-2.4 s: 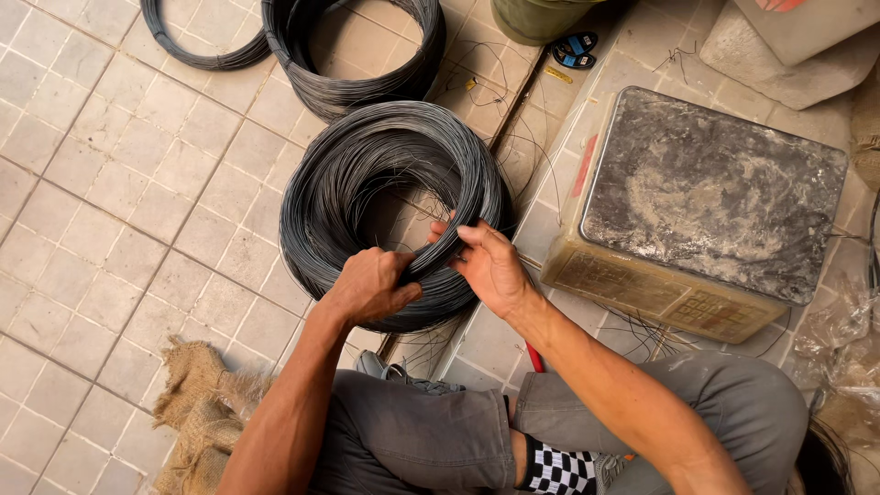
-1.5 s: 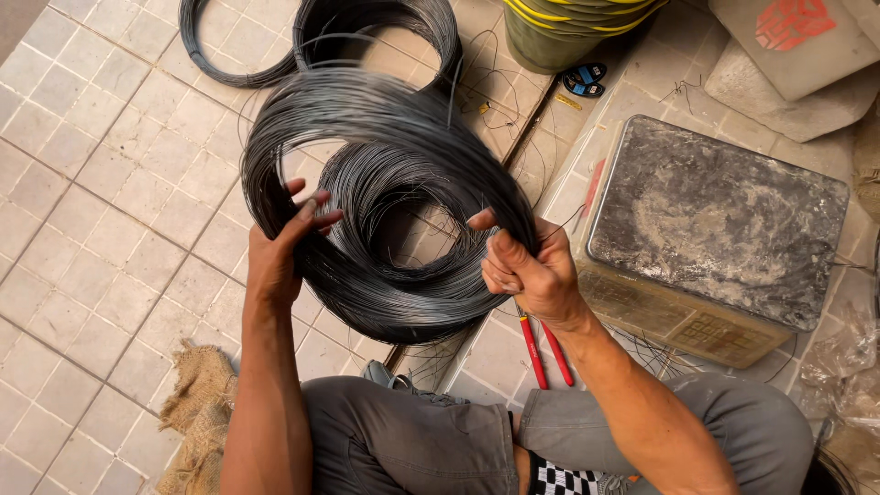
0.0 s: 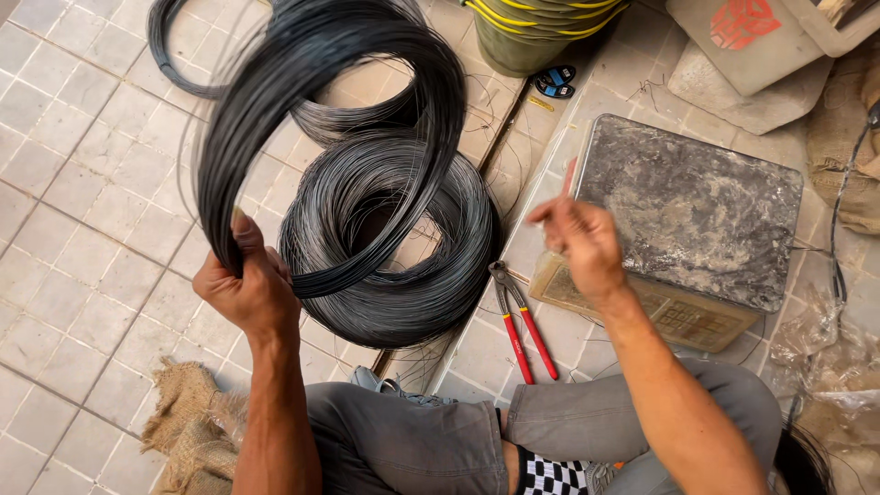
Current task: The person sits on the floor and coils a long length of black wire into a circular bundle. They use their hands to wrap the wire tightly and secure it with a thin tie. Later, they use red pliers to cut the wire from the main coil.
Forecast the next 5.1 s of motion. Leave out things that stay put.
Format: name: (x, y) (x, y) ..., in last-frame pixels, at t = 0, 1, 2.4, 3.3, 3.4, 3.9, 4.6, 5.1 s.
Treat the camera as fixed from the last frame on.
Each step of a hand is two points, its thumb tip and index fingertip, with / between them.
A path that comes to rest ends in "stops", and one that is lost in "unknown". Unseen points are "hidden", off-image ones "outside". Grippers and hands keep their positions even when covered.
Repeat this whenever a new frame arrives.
black wire bundle: (330, 144) (370, 213) (464, 193) (669, 220) (672, 215) (707, 216) (707, 216) (696, 218)
left hand: (239, 223)/(266, 265) (269, 232)/(271, 257) (349, 213)/(350, 259) (583, 197)/(548, 202) (600, 188)/(551, 198) (605, 147)/(533, 168) (515, 214)/(504, 229) (583, 281)/(623, 267)
right hand: (563, 201)/(530, 216) (592, 128)/(557, 139) (551, 209)/(563, 185) (734, 242)/(750, 248) (735, 239)/(754, 242) (779, 234)/(823, 230) (673, 277)/(695, 267) (611, 312)/(623, 304)

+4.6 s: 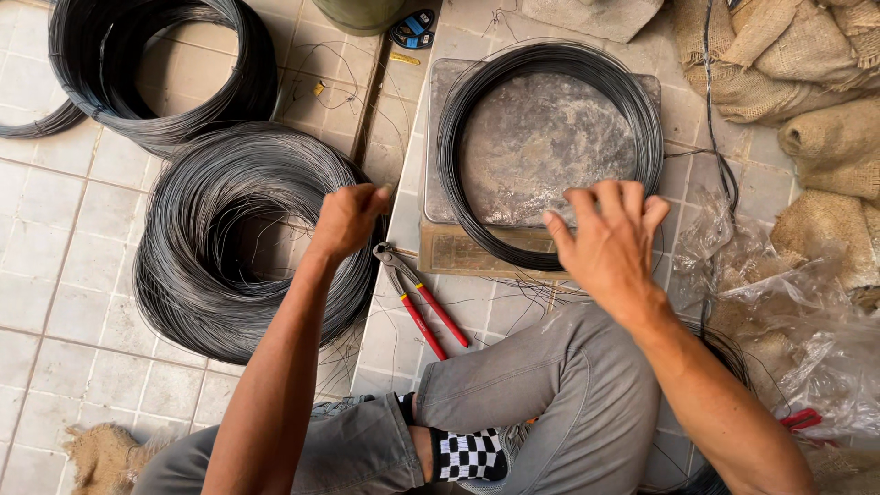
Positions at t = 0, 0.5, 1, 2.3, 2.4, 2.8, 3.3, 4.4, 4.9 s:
black wire bundle: (549, 154) (551, 154) (519, 151) (258, 303) (246, 298) (226, 279) (291, 298) (272, 313) (275, 320)
left hand: (388, 189)/(385, 206) (467, 244)/(500, 221) (493, 210)/(487, 199) (249, 304)/(245, 310) (250, 295)/(246, 303) (253, 271)/(246, 277) (312, 287)/(262, 230) (265, 265)/(272, 219) (290, 276)/(266, 224)
right hand: (548, 220)/(568, 204) (505, 268)/(519, 256) (521, 249)/(549, 244) (373, 253)/(370, 250) (359, 244)/(358, 244) (253, 285)/(275, 293) (263, 229)/(298, 220) (313, 314)/(323, 315) (279, 255)/(277, 232)

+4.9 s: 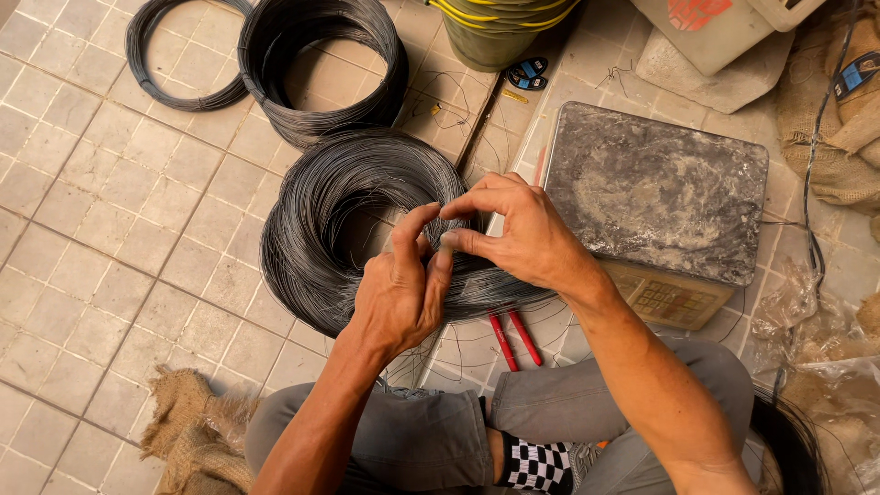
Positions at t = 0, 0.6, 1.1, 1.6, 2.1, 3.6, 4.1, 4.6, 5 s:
black wire bundle: (461, 282) (443, 290) (452, 294) (462, 306) (463, 312) (462, 319) (462, 312) (447, 262) (421, 230)
left hand: (444, 256)/(435, 208) (428, 249)/(425, 209) (426, 255)/(426, 205) (439, 283)/(411, 192) (448, 267)/(412, 191) (469, 270)/(434, 192) (478, 274)/(468, 274) (248, 204)/(281, 290) (189, 246)/(288, 276)
right hand: (444, 236)/(443, 217) (446, 270)/(442, 256) (470, 284)/(463, 272) (445, 302)/(453, 278) (450, 264)/(468, 269) (463, 311)/(463, 287) (479, 310)/(491, 287) (538, 257)/(559, 225) (556, 193)/(577, 251)

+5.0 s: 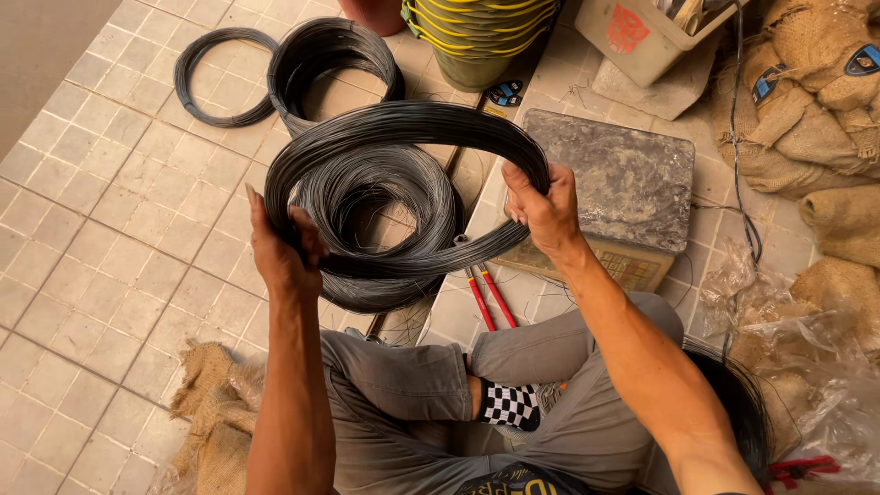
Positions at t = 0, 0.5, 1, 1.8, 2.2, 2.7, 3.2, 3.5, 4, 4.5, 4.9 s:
black wire bundle: (407, 188) (415, 239) (420, 246) (422, 248) (412, 243) (398, 231) (405, 228) (408, 228) (410, 231) (417, 237) (421, 251)
thin wire tie: hidden hidden hidden hidden hidden hidden (483, 254) (480, 229) (478, 220) (473, 223) (420, 229)
left hand: (247, 195)/(311, 224) (402, 253)/(379, 231) (399, 257)/(391, 254) (400, 255)/(390, 254) (376, 233)/(361, 248) (356, 231)/(347, 243) (370, 231)/(364, 233) (386, 232)/(374, 229) (391, 240)/(376, 233) (396, 254)/(389, 252) (409, 259)/(399, 261)
right hand: (505, 162)/(523, 205) (458, 224)/(474, 228) (436, 233)/(444, 222) (438, 241)/(450, 239) (435, 269)/(437, 193) (474, 295)/(469, 290) (490, 264)/(495, 268) (490, 235)/(489, 233) (496, 223)/(494, 225) (486, 226)/(481, 227) (424, 220)/(425, 222)

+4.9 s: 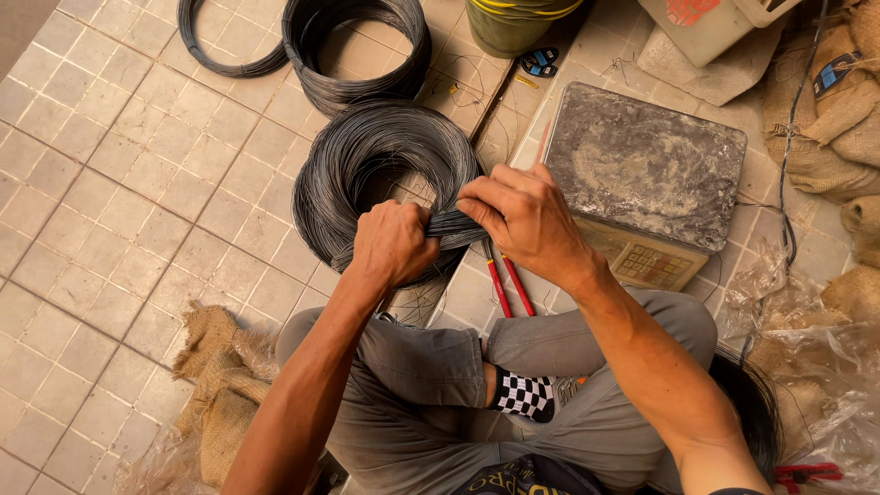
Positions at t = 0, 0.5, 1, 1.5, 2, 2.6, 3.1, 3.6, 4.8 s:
thin wire tie: (455, 209) (448, 207) (475, 215) (474, 214) (445, 213) hidden hidden (444, 206) hidden
left hand: (434, 238)/(422, 239) (449, 257)/(425, 248) (477, 255)/(438, 229) (476, 245)/(437, 234) (461, 242)/(422, 245) (461, 235)/(422, 238) (462, 233)/(424, 238) (451, 212)/(425, 228) (458, 208)/(438, 213)
right hand: (461, 200)/(461, 201) (450, 201)/(453, 199) (477, 212)/(483, 212) (476, 206)/(483, 211) (446, 205)/(441, 194) (476, 253)/(431, 209) (439, 263)/(437, 213) (446, 204)/(449, 192) (456, 237)/(454, 219)

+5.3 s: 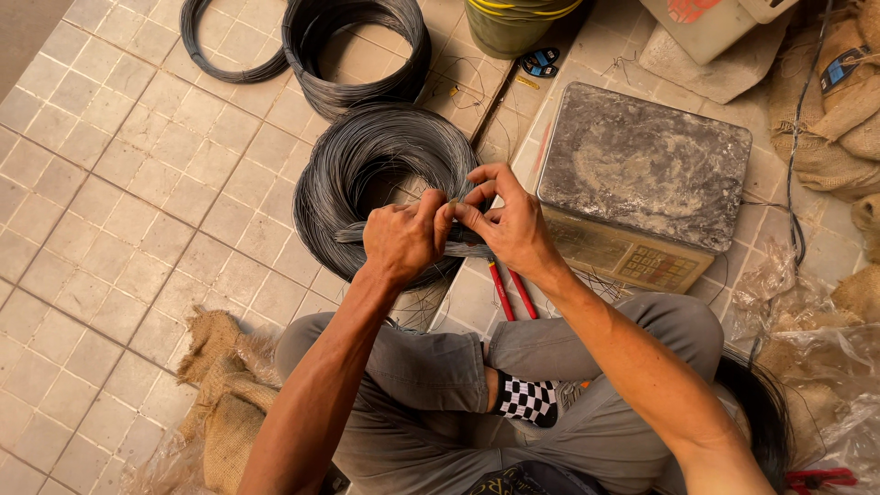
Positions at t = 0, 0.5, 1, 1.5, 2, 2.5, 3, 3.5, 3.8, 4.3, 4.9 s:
black wire bundle: (437, 238) (442, 237) (444, 240) (437, 240) (440, 240) (448, 236) (456, 238) (456, 238) (455, 236) (442, 232) (438, 232)
left hand: (451, 208)/(439, 209) (462, 210)/(447, 215) (462, 213)/(459, 191) (459, 215)/(458, 193) (460, 216)/(459, 195) (479, 216)/(474, 203) (433, 192)/(428, 219) (482, 257)/(453, 226) (462, 240)/(429, 235) (432, 227)/(404, 232) (422, 231)/(409, 221)
right hand: (452, 208)/(473, 178) (475, 253)/(464, 236) (471, 213)/(460, 226) (471, 217)/(475, 200) (456, 277)/(463, 249) (465, 271)/(478, 256) (498, 263)/(509, 242) (450, 252)/(482, 229) (503, 252)/(539, 185) (530, 287)/(529, 283) (546, 204)/(547, 205)

